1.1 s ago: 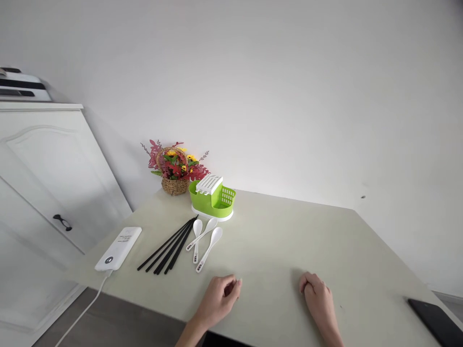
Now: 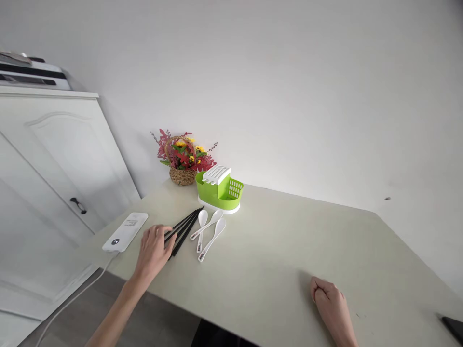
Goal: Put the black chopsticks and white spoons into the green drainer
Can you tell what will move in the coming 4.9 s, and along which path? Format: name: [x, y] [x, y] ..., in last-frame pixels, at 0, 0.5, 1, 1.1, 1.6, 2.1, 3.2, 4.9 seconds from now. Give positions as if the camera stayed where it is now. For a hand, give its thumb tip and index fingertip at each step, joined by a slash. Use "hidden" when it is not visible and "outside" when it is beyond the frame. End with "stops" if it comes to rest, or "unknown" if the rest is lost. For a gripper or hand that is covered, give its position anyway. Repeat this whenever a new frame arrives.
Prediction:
bunch of black chopsticks: [182, 229] [182, 229] [182, 229] [182, 229] [182, 229] [182, 229] [184, 230] [283, 239]
pair of black chopsticks: [177, 227] [175, 230] [175, 228] [176, 219] [191, 211] hidden hidden hidden
left hand: [173, 236]/[172, 234] [165, 238]/[168, 237] [162, 237]/[163, 242] [163, 231]/[165, 236] [185, 229]/[186, 232] unknown
right hand: [317, 299]/[320, 302] [319, 301]/[320, 305] [318, 300]/[317, 305] [318, 299]/[317, 304] [318, 295]/[312, 300] [317, 294]/[311, 299] [316, 294]/[310, 297] [266, 220]/[276, 242]

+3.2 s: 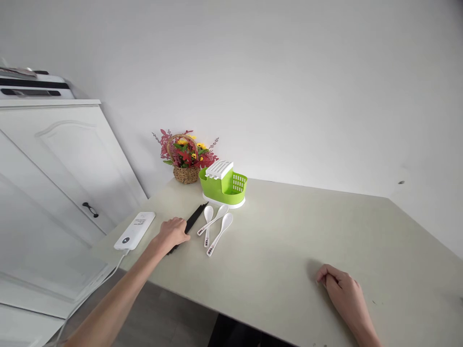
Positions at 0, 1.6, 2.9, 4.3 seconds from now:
bunch of black chopsticks: [190, 224] [286, 223] [274, 241] [278, 261]
left hand: [185, 236]/[183, 234] [279, 240]/[283, 237] [276, 261]/[270, 246] [262, 265]/[263, 247]
right hand: [328, 281]/[321, 285] [270, 207]/[282, 229] [265, 226]/[269, 225] [291, 238]/[288, 237]

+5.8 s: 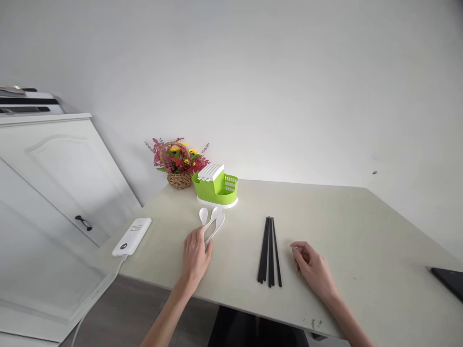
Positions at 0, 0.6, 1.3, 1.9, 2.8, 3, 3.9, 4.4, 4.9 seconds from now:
white spoons: [211, 223] [212, 222] [214, 221] [215, 220] [217, 218] [217, 218] [238, 224] [276, 237] [281, 237]
left hand: [208, 240]/[208, 227] [207, 236]/[205, 229] [211, 229]/[202, 222] [212, 228]/[205, 226] [213, 228]/[210, 224] [213, 228]/[211, 223] [233, 236]/[234, 229] [267, 252]/[271, 239] [274, 252]/[278, 241]
right hand: [293, 248]/[292, 249] [293, 248]/[290, 247] [293, 248]/[291, 248] [293, 248]/[291, 248] [293, 248]/[290, 247] [293, 248]/[290, 248] [286, 245]/[283, 241] [280, 229]/[274, 224] [285, 231]/[281, 219]

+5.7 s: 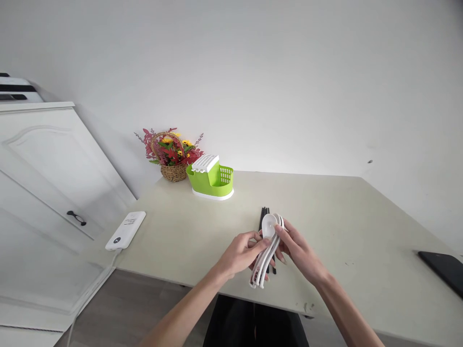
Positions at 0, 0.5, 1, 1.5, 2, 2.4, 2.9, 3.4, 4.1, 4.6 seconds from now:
green drainer: [210, 179] [210, 179] [210, 179] [210, 179] [210, 179] [210, 179] [210, 179] [210, 179] [212, 179] [240, 175]
white spoons: [267, 249] [263, 245] [263, 250] [267, 245] [270, 241] [290, 238] [301, 242] stops
left hand: [271, 237]/[267, 249] [268, 233]/[272, 249] [269, 235]/[273, 251] [273, 245]/[269, 254] [272, 248]/[277, 257] [266, 246]/[265, 237] [243, 239]/[245, 246] [241, 237]/[243, 244] [203, 168]/[201, 161] [241, 165]/[237, 158]
right hand: [277, 226]/[266, 227] [271, 225]/[265, 229] [268, 230]/[262, 231] [270, 228]/[266, 231] [275, 227]/[270, 229] [289, 217]/[289, 224] [289, 222]/[299, 227] [292, 220]/[295, 225] [305, 220]/[306, 215] [323, 219]/[318, 217]

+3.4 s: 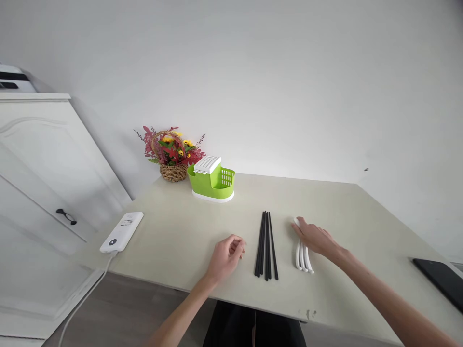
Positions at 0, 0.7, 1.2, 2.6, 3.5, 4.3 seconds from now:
green drainer: [211, 180] [214, 181] [243, 177] [290, 192] stops
pair of black chopsticks: hidden hidden hidden hidden [253, 244] [246, 206]
left hand: [245, 241]/[246, 248] [207, 169]/[204, 161] [245, 167]/[241, 160] [263, 241]/[258, 247] [256, 241]/[250, 243] [247, 216]/[247, 217]
right hand: [294, 224]/[297, 229] [307, 225]/[307, 219] [325, 224]/[320, 222] [326, 229]/[322, 228] [327, 231]/[322, 229] [312, 216]/[306, 214]

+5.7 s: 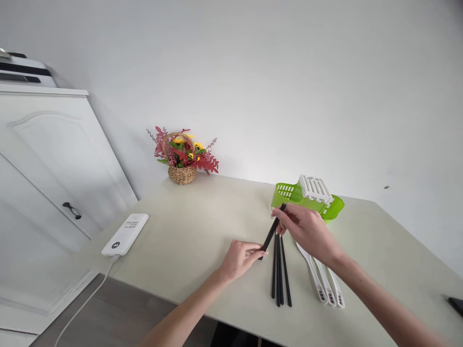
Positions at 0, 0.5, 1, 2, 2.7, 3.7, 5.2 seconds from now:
pair of black chopsticks: [272, 231] [291, 203] [306, 170] [293, 180] [298, 179] stops
pair of black chopsticks: hidden hidden hidden hidden [285, 265] [284, 264] [277, 279]
left hand: [269, 253]/[269, 254] [265, 252]/[267, 253] [265, 250]/[266, 258] [265, 248]/[266, 258] [266, 251]/[264, 259] [267, 251]/[265, 260] [265, 225]/[270, 227]
right hand: [274, 210]/[279, 223] [313, 169]/[312, 178] [321, 144]/[321, 152] [298, 167]/[300, 163] [284, 251]/[288, 256] [280, 254]/[282, 255] [271, 266]/[287, 279]

